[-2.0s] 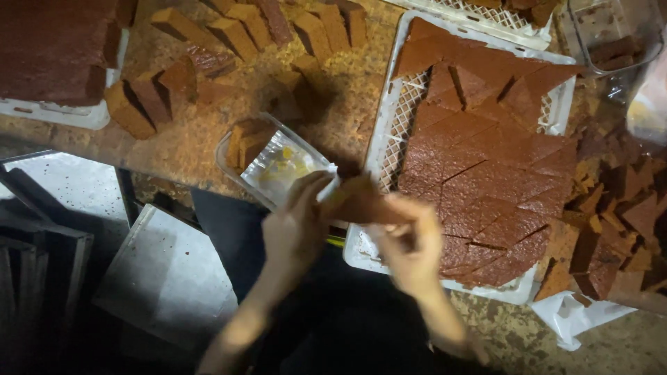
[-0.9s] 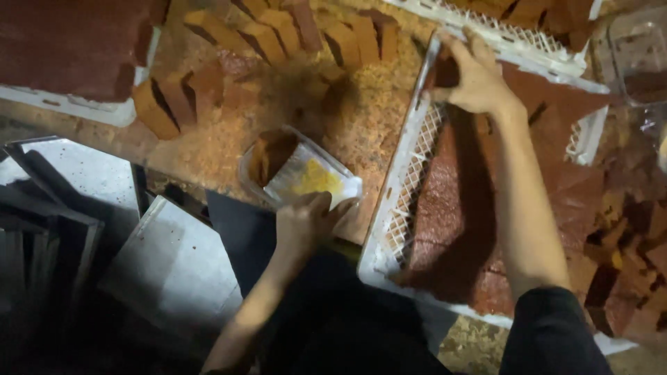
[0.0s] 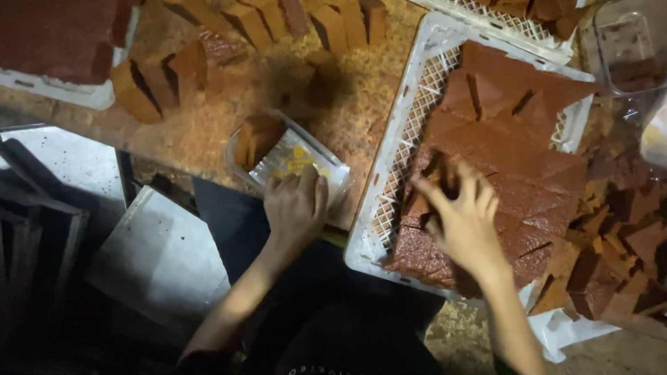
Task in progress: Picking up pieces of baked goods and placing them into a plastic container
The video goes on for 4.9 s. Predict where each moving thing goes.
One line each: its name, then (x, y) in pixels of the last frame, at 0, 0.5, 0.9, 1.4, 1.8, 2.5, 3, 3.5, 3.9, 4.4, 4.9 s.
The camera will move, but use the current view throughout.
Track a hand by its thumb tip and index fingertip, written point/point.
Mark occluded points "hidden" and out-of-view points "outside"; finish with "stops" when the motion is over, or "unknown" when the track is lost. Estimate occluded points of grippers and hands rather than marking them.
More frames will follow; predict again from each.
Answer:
triangular brown cake slice: (446, 175) (448, 188) (491, 180) (355, 207) hidden hidden hidden hidden hidden hidden hidden
triangular brown cake slice: hidden hidden (450, 201) (450, 201) (450, 201) (478, 170) (349, 214) hidden hidden hidden hidden
triangular brown cake slice: hidden hidden (445, 166) (445, 166) (445, 166) (445, 166) (445, 166) (450, 166) (453, 166) (350, 205) hidden
left hand: (326, 178)/(316, 186) (320, 191)/(328, 181) (311, 190)/(330, 171) (352, 212)/(361, 179) (342, 213)/(344, 204) (317, 199)/(313, 188) (346, 206)/(355, 179) (336, 197)/(336, 188) (337, 183)/(315, 189) (329, 200)/(337, 171) (350, 216)/(350, 203)
right hand: (427, 223)/(416, 173) (410, 218)/(414, 189) (508, 172)/(507, 170) (368, 224)/(367, 213) (472, 178)/(490, 164) (473, 194)/(501, 185) (357, 227)/(357, 204) (502, 181)/(565, 162) (446, 179)/(447, 160) (370, 219)/(365, 214) (478, 130)/(517, 80)

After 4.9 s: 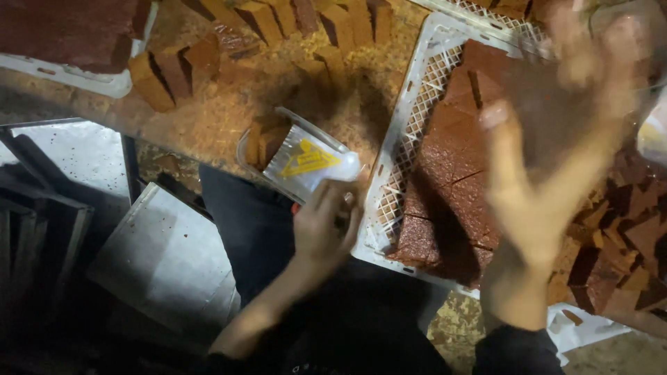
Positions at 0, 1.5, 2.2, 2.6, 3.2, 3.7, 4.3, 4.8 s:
triangular brown cake slice: (460, 92) (460, 92) (456, 96) (455, 98) (436, 162) (361, 179) hidden hidden
triangular brown cake slice: (482, 56) (482, 56) (482, 56) (482, 56) (482, 56) (482, 56) (481, 58) (508, 78)
clear plastic wrapper with yellow print: hidden hidden hidden hidden (313, 166) (379, 195) hidden hidden
left hand: (360, 198)/(360, 186) (346, 186)/(352, 156) (350, 184)/(345, 173) (335, 179)/(327, 185) (341, 194)/(355, 162) (400, 274)/(421, 246) (315, 173)/(305, 187) (330, 184)/(325, 177)
right hand: (483, 102)/(519, 53) (380, 216)/(367, 206) (493, 61)/(540, 18) (436, 94)/(461, 89) (494, 163)/(487, 155) (400, 219)/(403, 172) (449, 68)/(464, 45) (504, 88)/(514, 90)

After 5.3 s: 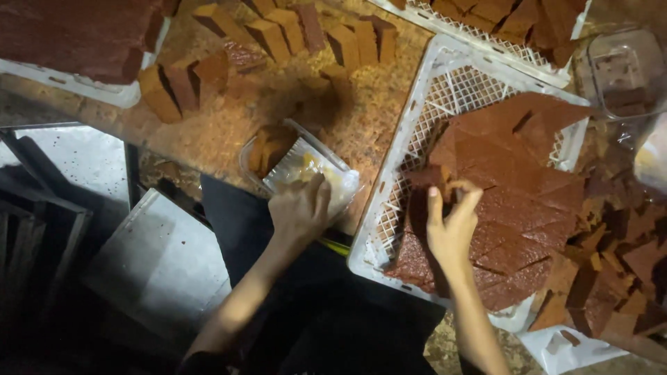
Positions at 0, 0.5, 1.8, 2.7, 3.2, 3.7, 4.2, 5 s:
triangular brown cake slice: (429, 180) (422, 196) hidden hidden hidden hidden hidden hidden
triangular brown cake slice: hidden hidden (442, 171) (442, 184) (452, 210) (368, 199) hidden hidden
clear plastic wrapper with yellow print: hidden hidden hidden hidden (315, 180) (348, 192) (401, 250) hidden
left hand: (329, 191)/(320, 194) (322, 207)/(336, 194) (342, 218)/(343, 212) (336, 204)/(347, 193) (323, 209)/(346, 185) (354, 206)/(361, 172) (372, 263)/(386, 257) (331, 205)/(326, 196)
right hand: (435, 191)/(455, 188) (432, 214)/(447, 201) (421, 186)/(433, 163) (445, 189)/(431, 175) (458, 216)/(432, 186) (368, 226)/(376, 208) (407, 240)/(395, 214) (446, 181)/(468, 163)

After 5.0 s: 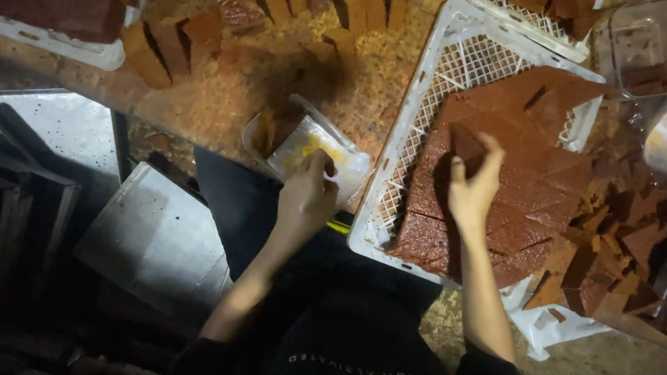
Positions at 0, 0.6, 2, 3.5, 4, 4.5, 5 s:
triangular brown cake slice: (467, 146) (361, 166) hidden hidden hidden hidden hidden
triangular brown cake slice: (417, 237) hidden (446, 221) hidden hidden hidden hidden
triangular brown cake slice: hidden hidden hidden (462, 119) (462, 119) (429, 137) (358, 195)
clear plastic wrapper with yellow print: hidden hidden hidden hidden hidden (318, 156) (335, 155)
left hand: (333, 182)/(328, 173) (377, 229)/(395, 208) (337, 188)/(337, 176) (325, 190)/(347, 163) (331, 177)/(343, 159) (331, 172)/(342, 157) (358, 173)/(361, 145)
right hand: (454, 159)/(478, 140) (382, 195)/(387, 182) (459, 230)/(466, 234) (488, 147)/(528, 124) (457, 74)/(454, 95) (413, 163)/(437, 139) (362, 229)/(367, 193)

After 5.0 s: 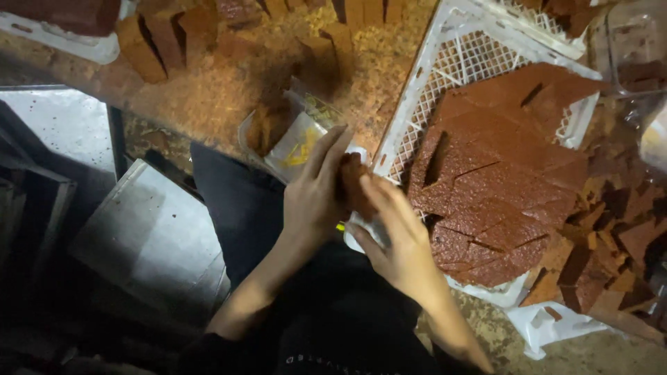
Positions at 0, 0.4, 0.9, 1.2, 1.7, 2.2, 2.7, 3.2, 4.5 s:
triangular brown cake slice: (354, 185) (392, 151) hidden hidden hidden hidden hidden hidden hidden
triangular brown cake slice: (448, 158) (448, 158) (448, 158) (451, 153) (402, 175) (380, 178) hidden hidden hidden
triangular brown cake slice: (544, 104) (544, 104) (544, 104) (544, 104) (544, 104) (544, 104) (544, 104) (543, 104) (363, 160)
clear plastic wrapper with yellow print: (331, 146) (394, 182) hidden hidden hidden hidden hidden hidden hidden
clear plastic wrapper with yellow print: hidden hidden hidden hidden (319, 151) (353, 137) (413, 100) hidden hidden
left hand: (355, 164)/(358, 136) (403, 239)/(418, 223) (343, 183)/(342, 184) (343, 166)/(331, 171) (327, 177)/(344, 165) (363, 173)/(390, 138) (381, 206)/(386, 192) (354, 168)/(335, 173) (373, 209)/(389, 192)
right hand: (359, 221)/(364, 183) (410, 180)/(431, 159) (514, 126)/(554, 110) (440, 154)/(465, 140) (415, 198)/(427, 193) (386, 204)/(382, 200) (468, 164)/(463, 121) (550, 93)/(563, 95) (380, 191)/(387, 182)

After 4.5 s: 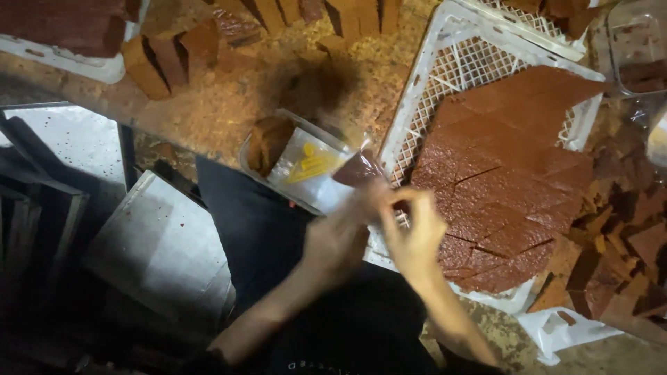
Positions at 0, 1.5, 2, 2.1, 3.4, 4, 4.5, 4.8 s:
triangular brown cake slice: hidden (428, 177) (468, 173) (463, 173) hidden hidden hidden hidden
triangular brown cake slice: hidden (412, 184) (412, 184) (412, 184) (412, 184) (412, 195) (404, 187) (371, 193)
left hand: (370, 218)/(384, 201) (334, 180)/(323, 186) (322, 199)/(325, 185) (316, 196)/(325, 184) (343, 199)/(335, 189) (346, 192)/(327, 201) (327, 193)/(324, 190) (339, 194)/(355, 167)
right hand: (376, 200)/(383, 192) (419, 188)/(442, 189) (486, 190)/(490, 176) (479, 191)/(481, 176) (488, 160)/(506, 139) (393, 221)/(424, 183) (398, 198)/(417, 178) (365, 215)/(376, 195)

